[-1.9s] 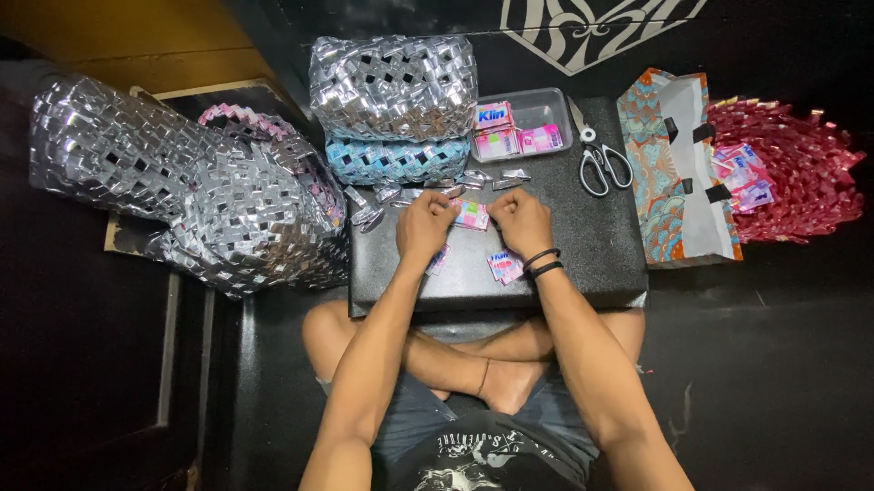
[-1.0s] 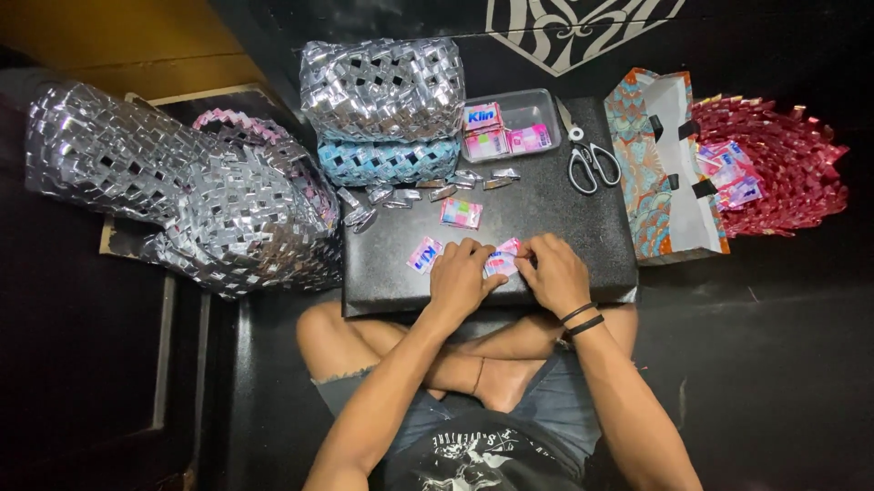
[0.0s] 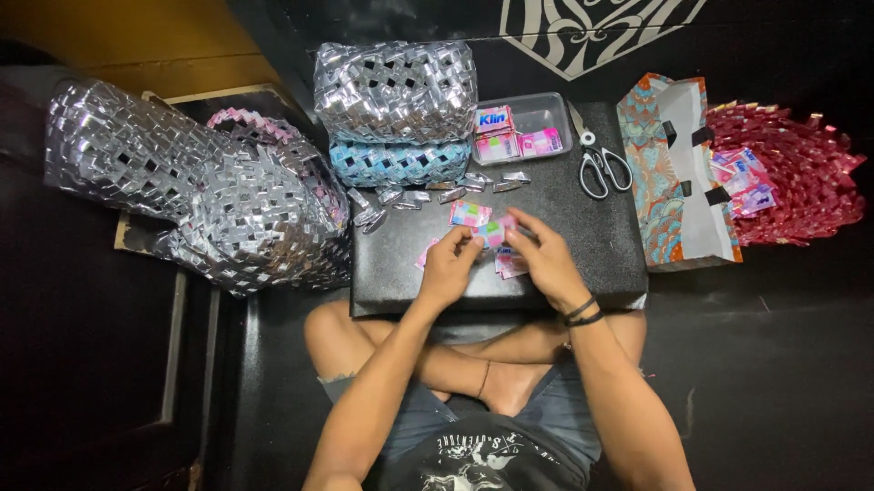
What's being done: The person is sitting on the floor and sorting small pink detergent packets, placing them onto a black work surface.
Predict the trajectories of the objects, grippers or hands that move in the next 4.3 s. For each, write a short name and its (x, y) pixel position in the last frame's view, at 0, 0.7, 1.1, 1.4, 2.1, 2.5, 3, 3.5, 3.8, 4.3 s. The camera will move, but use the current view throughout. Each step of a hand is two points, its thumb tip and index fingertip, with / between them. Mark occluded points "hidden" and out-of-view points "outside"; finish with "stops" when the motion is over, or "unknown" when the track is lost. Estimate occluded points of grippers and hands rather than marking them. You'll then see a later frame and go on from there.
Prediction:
pink detergent packet with green patch: (493, 233) (477, 209) stops
pink detergent packet with green patch: (511, 263) (511, 263) (511, 263) (511, 263) (511, 263) (511, 263) (511, 263) (511, 263) (520, 255) (518, 226)
left hand: (483, 241)/(482, 246) (461, 208)/(455, 212) (459, 211)/(455, 214) (459, 213)/(454, 216) (459, 214)/(451, 220) (461, 210)/(455, 209) (516, 270)/(513, 245) (516, 272)/(513, 247) (515, 271)/(511, 245) (519, 237)/(518, 220)
right hand: (507, 233)/(509, 213) (493, 214)/(499, 222) (495, 217)/(501, 224) (495, 218)/(501, 226) (495, 220)/(503, 229) (511, 205)/(517, 211) (533, 269)/(541, 248) (536, 257)/(541, 256) (532, 257)/(534, 255) (526, 219)/(518, 218)

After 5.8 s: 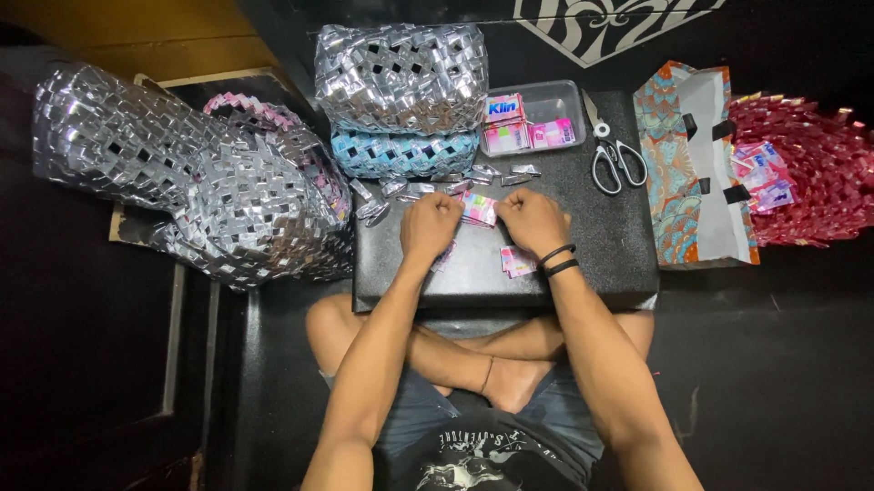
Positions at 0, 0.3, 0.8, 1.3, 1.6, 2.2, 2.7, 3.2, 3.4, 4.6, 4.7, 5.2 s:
pink detergent packet with green and blue patches: (518, 261) (518, 261) (518, 261) (518, 261) (526, 256) (521, 255) (526, 265) (524, 247) (520, 252) (495, 257) stops
left hand: (458, 209)/(456, 215) (458, 211)/(454, 216) (461, 215)/(453, 216) (511, 271)/(502, 245) (510, 267)/(507, 244) (502, 255)/(506, 252) (506, 264)/(511, 264) (508, 253)/(506, 239) (501, 256)/(503, 244) (476, 257)/(473, 248) (478, 259)/(475, 250) (481, 259)/(478, 254)
right hand: (500, 210)/(507, 216) (501, 210)/(507, 216) (504, 210)/(508, 215) (541, 263)/(541, 237) (536, 268)/(543, 243) (535, 271)/(539, 246) (539, 257)/(536, 247) (525, 247)/(527, 258) (536, 242)/(533, 242) (517, 266)/(512, 267) (516, 265)/(513, 260) (516, 261)/(517, 260)

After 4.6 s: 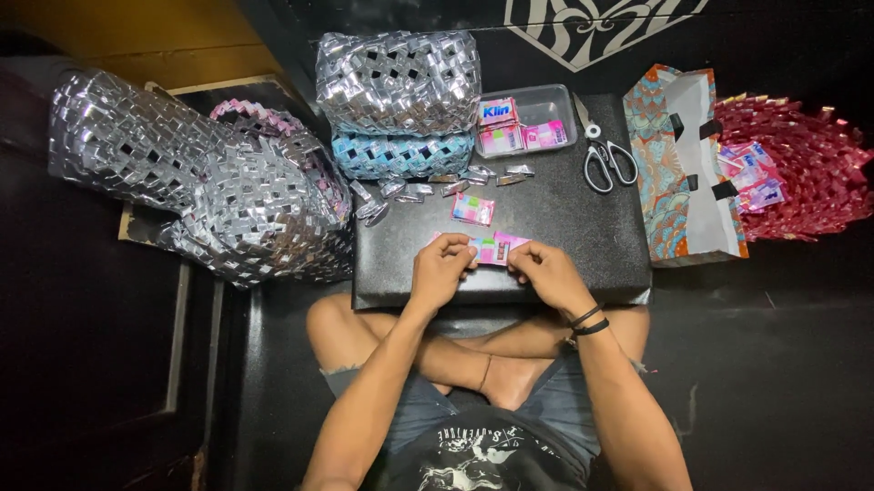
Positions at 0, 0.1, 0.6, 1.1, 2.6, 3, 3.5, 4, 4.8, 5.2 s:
pink detergent packet with green and blue patches: (490, 252) (489, 253) (492, 252) (491, 242) (511, 232) (538, 218) (537, 214) (536, 211) (535, 215) (517, 208)
left hand: (473, 253)/(470, 245) (474, 255)/(471, 247) (477, 255)/(475, 250) (474, 242)/(473, 240) (452, 238)/(451, 234) (408, 236)/(408, 233) (399, 231)/(401, 230) (403, 228)/(405, 227) (405, 231)/(406, 230) (445, 227)/(440, 222)
right hand: (512, 261)/(507, 262) (511, 260)/(509, 255) (511, 256)/(512, 255) (513, 242)/(511, 240) (530, 232)/(530, 232) (561, 222)/(556, 222) (560, 221)/(557, 220) (561, 217)/(556, 218) (562, 218)/(555, 218) (548, 207)/(541, 204)

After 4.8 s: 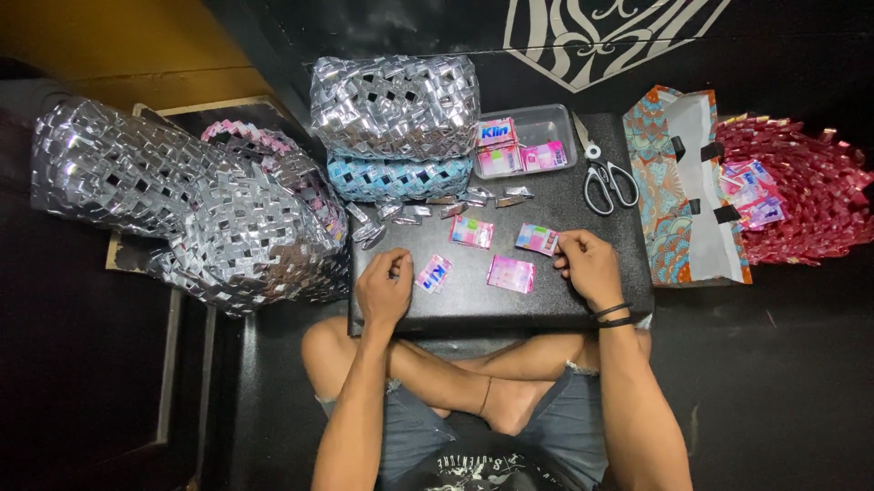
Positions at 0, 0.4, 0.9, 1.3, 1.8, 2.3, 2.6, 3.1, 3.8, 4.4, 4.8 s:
pink detergent packet with green and blue patches: (537, 239) (519, 232) (478, 224) (476, 219) (476, 224) (475, 228) stops
left hand: (405, 256)/(406, 255) (446, 253)/(442, 248) (459, 223)/(458, 218) (458, 216)/(456, 211) (459, 218)/(451, 215) (456, 222)/(451, 218) (455, 222)/(450, 218) (455, 224)/(450, 221) (470, 242)/(467, 235) (506, 286)/(505, 252) (501, 267)/(503, 264)
right hand: (564, 241)/(557, 241) (550, 231)/(543, 228) (505, 221)/(500, 222) (501, 221)/(499, 221) (499, 228)/(500, 230) (499, 229)/(502, 234) (496, 229)/(501, 234) (496, 229)/(501, 235) (517, 237)/(515, 233) (529, 290)/(531, 257) (532, 292)/(530, 262)

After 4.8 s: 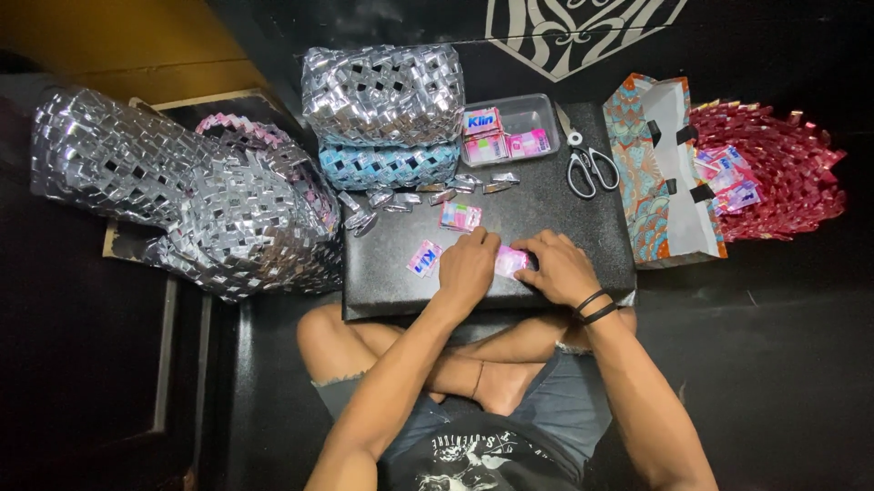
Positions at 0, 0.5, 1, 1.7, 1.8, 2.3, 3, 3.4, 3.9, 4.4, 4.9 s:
pink detergent packet: (511, 262) (508, 261) (503, 254) (498, 257) (498, 259) (483, 245) (498, 238) (498, 241) (507, 234) (531, 141) (527, 143)
left hand: (489, 251)/(490, 249) (490, 251)/(488, 253) (497, 258)/(502, 256) (492, 252)/(489, 246) (488, 255)/(490, 251) (466, 258)/(460, 245) (398, 254)/(396, 247) (408, 255)/(403, 250) stops
right hand: (519, 275)/(517, 247) (516, 275)/(518, 247) (538, 241)/(526, 250) (510, 254)/(516, 238) (512, 246)/(515, 230) (506, 246)/(508, 239) (517, 242)/(521, 233) (517, 249)/(522, 237) (522, 240)/(520, 233) (551, 138)/(551, 139) (550, 135)/(550, 136)

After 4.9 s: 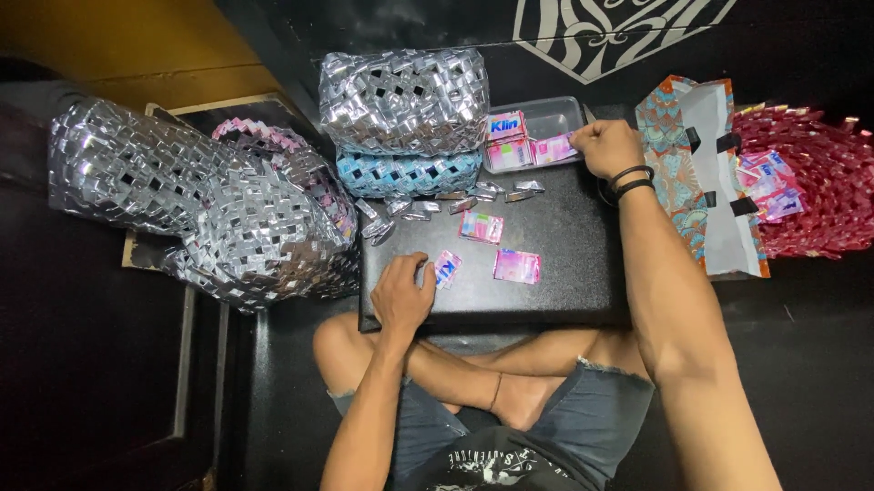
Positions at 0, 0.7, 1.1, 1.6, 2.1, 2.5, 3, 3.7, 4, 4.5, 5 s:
left hand: (432, 263)/(426, 258) (431, 263)/(426, 258) (432, 263)/(428, 258) (432, 263)/(427, 258) (432, 262)/(428, 259) (432, 262)/(428, 258) (432, 262)/(428, 257) (502, 281)/(487, 262) (504, 278)/(498, 267) (495, 267)/(494, 267) (509, 284)/(510, 284)
right hand: (578, 140)/(577, 142) (579, 143)/(583, 153) (579, 141)/(583, 152) (559, 179)/(553, 134) (557, 168)/(560, 143) (559, 154)/(563, 139) (565, 151)/(566, 140) (524, 291)/(524, 262) (522, 296)/(522, 268) (521, 298)/(526, 264) (543, 266)/(538, 249)

